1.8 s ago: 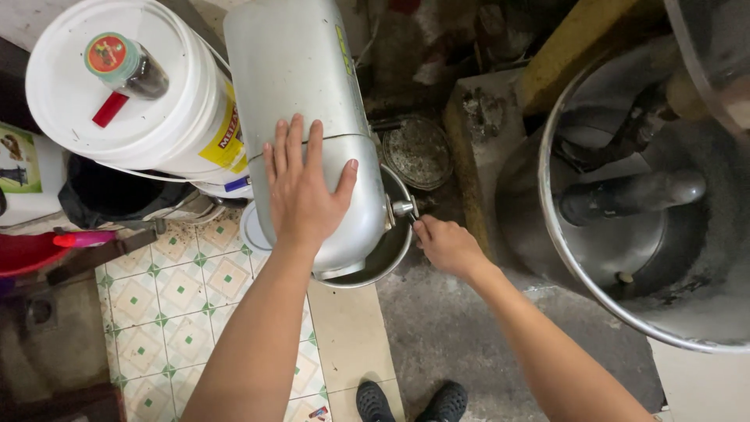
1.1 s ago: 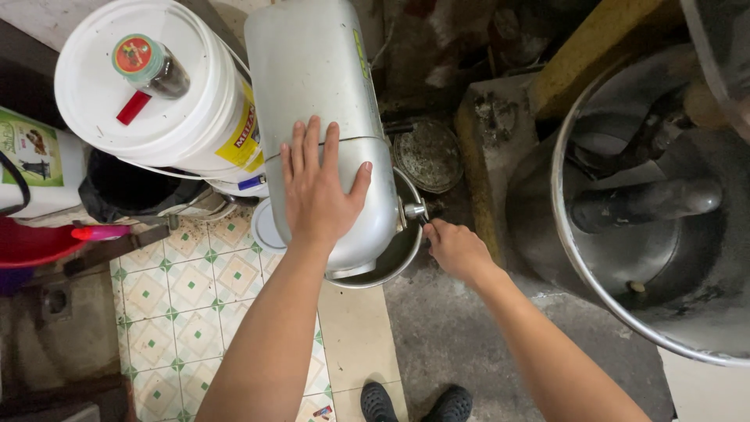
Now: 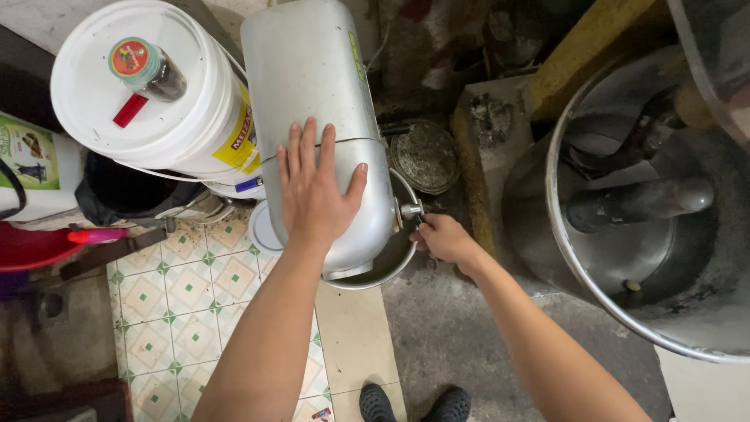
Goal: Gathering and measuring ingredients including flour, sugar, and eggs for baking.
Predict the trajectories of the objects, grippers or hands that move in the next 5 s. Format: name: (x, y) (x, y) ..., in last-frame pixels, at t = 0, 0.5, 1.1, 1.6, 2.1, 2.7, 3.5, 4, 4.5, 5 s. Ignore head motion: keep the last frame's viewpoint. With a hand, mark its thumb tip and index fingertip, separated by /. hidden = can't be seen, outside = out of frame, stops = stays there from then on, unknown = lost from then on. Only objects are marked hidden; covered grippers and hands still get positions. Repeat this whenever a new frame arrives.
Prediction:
mixer lever handle: (423, 222) (416, 219) (417, 223) (417, 222) (419, 221) (441, 232) hidden hidden hidden hidden
right hand: (420, 224)/(418, 232) (411, 205)/(415, 219) (414, 204)/(411, 231) (414, 203)/(410, 231) (414, 203)/(418, 227) (420, 220)/(405, 211) (524, 194)/(515, 207) outside unknown

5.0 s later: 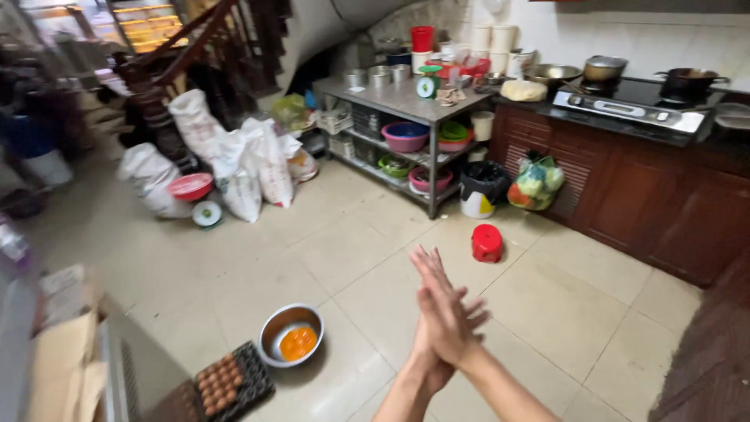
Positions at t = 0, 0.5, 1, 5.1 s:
steel bowl of egg yolks: (292, 335) (292, 335) hidden outside
left hand: (427, 292)/(458, 288) (371, 202)/(382, 206) unknown
right hand: (424, 287)/(421, 251) (439, 199)/(453, 182) (407, 158)/(420, 145) outside

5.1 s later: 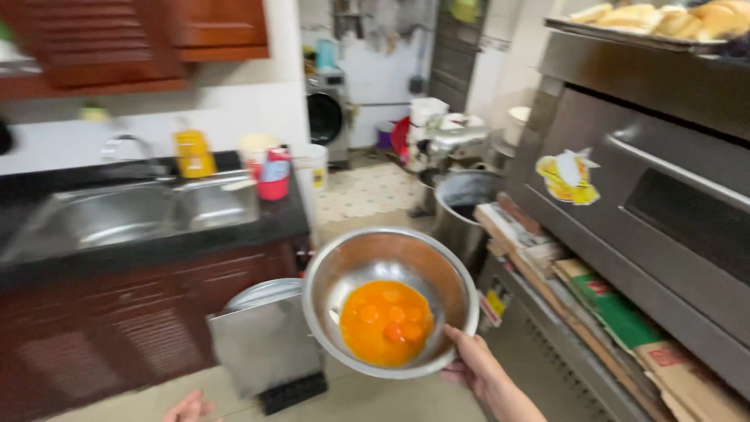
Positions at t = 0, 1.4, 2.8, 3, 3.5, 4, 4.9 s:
steel bowl of egg yolks: (390, 302) (417, 106) (457, 106) (453, 121) (449, 122) (456, 128) (459, 100)
red plastic measuring scoop: hidden hidden (430, 107) (430, 107) (428, 113) (431, 97) (438, 62)
left hand: (213, 373)/(217, 363) (335, 127)/(337, 130) (423, 97)/(422, 99) (428, 109)/(425, 111) (426, 115)/(423, 117) (428, 99)/(426, 102) (434, 62)/(430, 66)
right hand: (448, 328)/(438, 338) (432, 119)/(427, 124) (452, 109)/(452, 114) (445, 120)/(446, 127) (440, 119)/(440, 125) (445, 126)/(444, 132) (450, 105)/(448, 108)

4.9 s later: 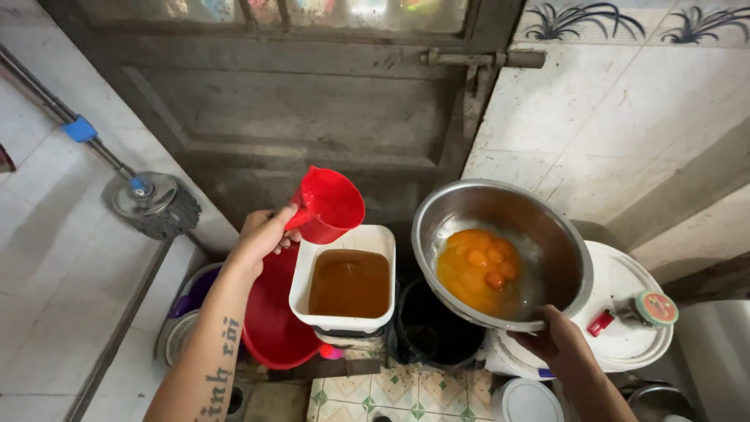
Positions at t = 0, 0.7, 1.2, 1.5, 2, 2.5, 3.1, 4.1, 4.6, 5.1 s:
steel bowl of egg yolks: (502, 254) (519, 248) (517, 243) (513, 244) (511, 243) (511, 250) (501, 251) (480, 259) (444, 253) (439, 249)
red plastic measuring scoop: (329, 205) (341, 205) (345, 200) (342, 197) (341, 212) (333, 193) (331, 183) (430, 138) (438, 182) (423, 175)
left hand: (293, 206)/(297, 229) (307, 203)/(314, 223) (311, 200)/(319, 220) (304, 199)/(314, 218) (307, 222)/(317, 232) (292, 216)/(303, 230) (286, 212)/(299, 225) (355, 167)/(369, 179) (404, 196)/(399, 184) (392, 191)/(385, 175)
right hand: (539, 311)/(527, 312) (555, 306)/(543, 308) (556, 301)/(542, 301) (552, 300)/(540, 300) (550, 300)/(539, 299) (552, 305)/(538, 305) (541, 307)/(528, 308) (525, 307)/(512, 308) (495, 297)/(484, 300) (491, 292)/(479, 293)

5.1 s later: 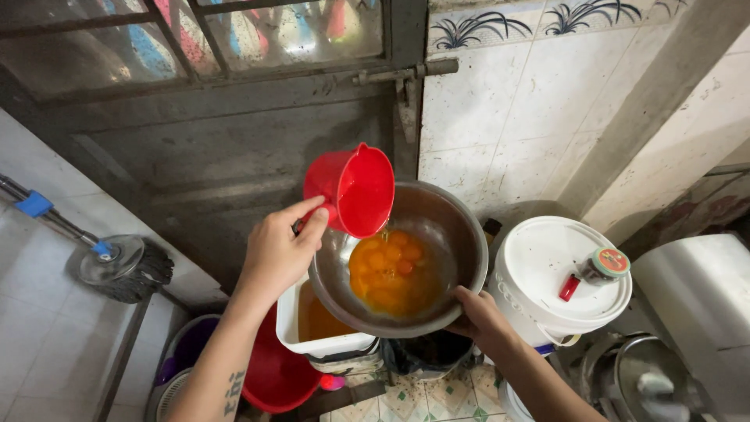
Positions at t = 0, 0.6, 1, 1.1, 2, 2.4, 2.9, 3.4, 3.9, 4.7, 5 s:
steel bowl of egg yolks: (398, 259) (396, 262) (394, 261) (393, 262) (419, 265) (540, 292) (676, 404) outside outside hidden hidden
red plastic measuring scoop: (352, 191) (359, 183) (356, 178) (357, 177) (345, 191) (328, 286) (377, 323) hidden hidden hidden hidden
left hand: (326, 211)/(322, 198) (329, 203)/(325, 190) (328, 200)/(324, 185) (330, 199)/(325, 184) (279, 231)/(305, 241) (317, 303)/(316, 295) (367, 326)/(357, 319) (679, 337)/(676, 314) outside outside unknown
right hand: (454, 289)/(444, 293) (451, 292)/(443, 295) (449, 289)/(441, 291) (449, 289)/(441, 291) (478, 302)/(469, 312) (595, 356)/(587, 362) outside outside outside unknown

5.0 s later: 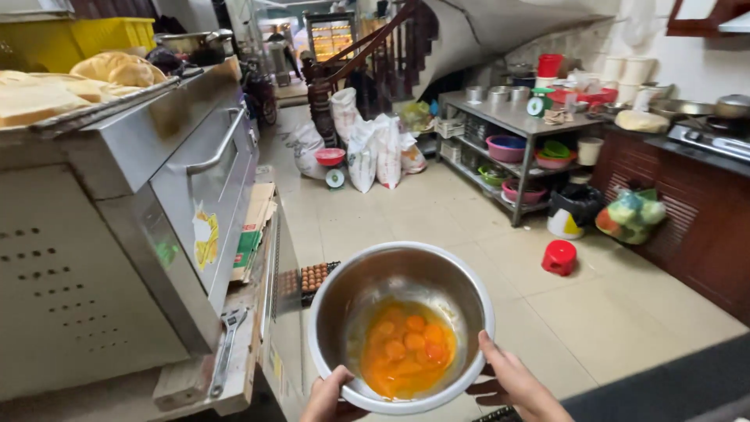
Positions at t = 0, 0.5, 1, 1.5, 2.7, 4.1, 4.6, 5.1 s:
steel bowl of egg yolks: (401, 327) (446, 249) (538, 280) (579, 346) (652, 359) (670, 375) stops
left hand: (348, 374)/(359, 376) (402, 286)/(410, 289) (490, 311)/(494, 322) (519, 363)/(520, 372) (593, 382)/(594, 387) (517, 332)/(511, 318) outside/(631, 400) outside
right hand: (484, 337)/(468, 357) (565, 288)/(570, 287) outside outside outside outside outside outside

